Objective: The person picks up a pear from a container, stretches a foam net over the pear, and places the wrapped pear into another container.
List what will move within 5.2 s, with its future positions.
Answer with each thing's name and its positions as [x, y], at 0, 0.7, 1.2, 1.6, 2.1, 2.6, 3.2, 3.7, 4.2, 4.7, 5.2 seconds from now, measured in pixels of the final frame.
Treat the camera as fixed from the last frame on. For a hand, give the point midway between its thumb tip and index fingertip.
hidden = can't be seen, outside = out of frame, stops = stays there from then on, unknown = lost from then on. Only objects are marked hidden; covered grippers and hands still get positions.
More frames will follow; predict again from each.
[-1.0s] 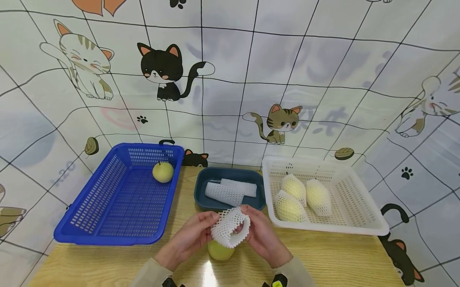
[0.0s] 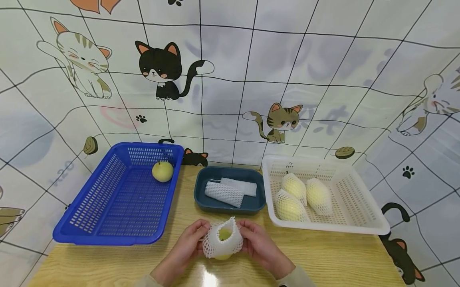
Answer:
left hand: [213, 227] [213, 234] [212, 233] [213, 234] [213, 234] [212, 235] [213, 234] [220, 245] [223, 249] [221, 254] [223, 243]
right hand: [237, 228] [236, 232] [236, 232] [235, 233] [236, 234] [237, 235] [237, 233] [233, 240] [230, 248] [229, 248] [234, 237]

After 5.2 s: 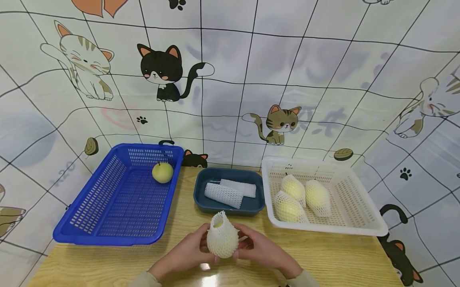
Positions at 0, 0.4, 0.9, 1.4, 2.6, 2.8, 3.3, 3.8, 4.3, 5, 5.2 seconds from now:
yellow pear: [222, 240] [224, 233] [225, 234] [225, 235] [226, 236] [225, 237] [226, 235] [224, 230] [229, 228] stops
white foam net: [222, 237] [224, 228] [225, 231] [225, 232] [226, 235] [225, 235] [226, 235] [225, 228] [230, 226] stops
left hand: [223, 244] [224, 236] [225, 240] [225, 240] [225, 236] [224, 235] [225, 236] [223, 232] [222, 226] stops
right hand: [233, 238] [236, 233] [234, 237] [233, 239] [238, 226] [237, 227] [238, 227] [238, 225] stops

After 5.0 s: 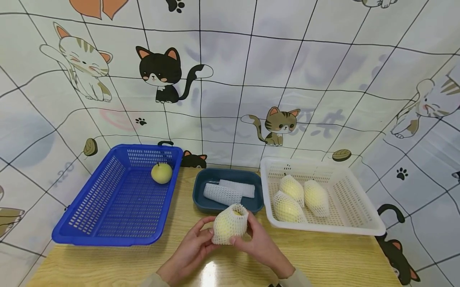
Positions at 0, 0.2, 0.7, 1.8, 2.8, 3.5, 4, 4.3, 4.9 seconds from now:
yellow pear: [229, 226] [230, 227] [232, 228] [279, 212] [324, 203] [315, 209] stops
white foam net: [230, 225] [231, 225] [233, 226] [280, 213] [324, 203] [313, 208] stops
left hand: [218, 225] [219, 227] [218, 223] [205, 218] [203, 219] [203, 220] [201, 221] [202, 220] [200, 213]
right hand: [236, 222] [236, 222] [238, 221] [288, 205] [330, 199] [319, 212] [316, 204] [320, 196] [316, 198]

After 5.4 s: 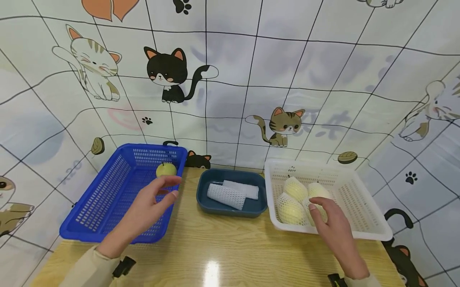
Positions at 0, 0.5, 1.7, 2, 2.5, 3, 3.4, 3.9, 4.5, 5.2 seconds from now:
yellow pear: [166, 171] [166, 171] [169, 172] [170, 172] [164, 155] [179, 151] [201, 176] [223, 219] [228, 243] [228, 248]
left hand: [181, 185] [163, 163] [173, 170] [173, 170] [170, 151] [187, 149] [211, 176] [234, 219] [234, 244] [234, 251]
right hand: [313, 203] [307, 207] [302, 208] [303, 209] [304, 208] [302, 208] [301, 208] [298, 209] [296, 211] [292, 212]

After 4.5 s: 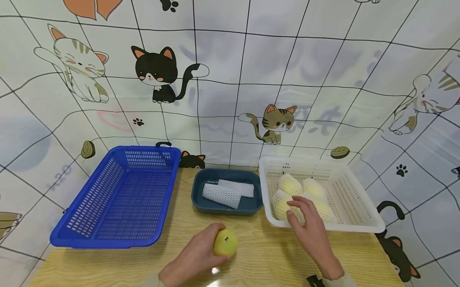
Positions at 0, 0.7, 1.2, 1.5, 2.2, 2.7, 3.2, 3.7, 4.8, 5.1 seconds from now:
white foam net: [221, 195] [221, 195] [221, 195] [221, 195] [216, 192] [218, 194] [217, 193] [219, 196] [225, 210] [224, 212]
left hand: [230, 243] [230, 250] [227, 250] [215, 236] [199, 221] [200, 221] [199, 218] [201, 215] [219, 215] [220, 216]
right hand: [291, 208] [287, 209] [270, 207] [245, 202] [226, 191] [231, 193] [232, 194] [237, 197] [241, 210] [239, 210]

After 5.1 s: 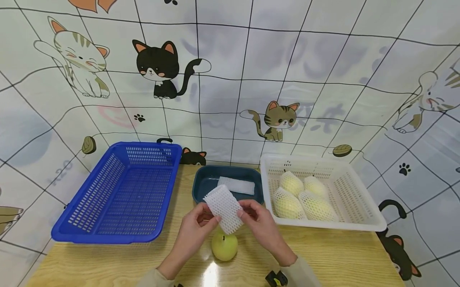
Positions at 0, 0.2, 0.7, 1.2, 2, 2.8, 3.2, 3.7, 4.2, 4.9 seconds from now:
white foam net: [225, 210] [219, 204] [217, 199] [218, 202] [218, 205] [227, 217] [227, 218] [232, 215] [227, 217] [229, 225]
right hand: [240, 207] [243, 204] [239, 208] [239, 200] [236, 198] [232, 203] [233, 205] [235, 208] [242, 206] [243, 213]

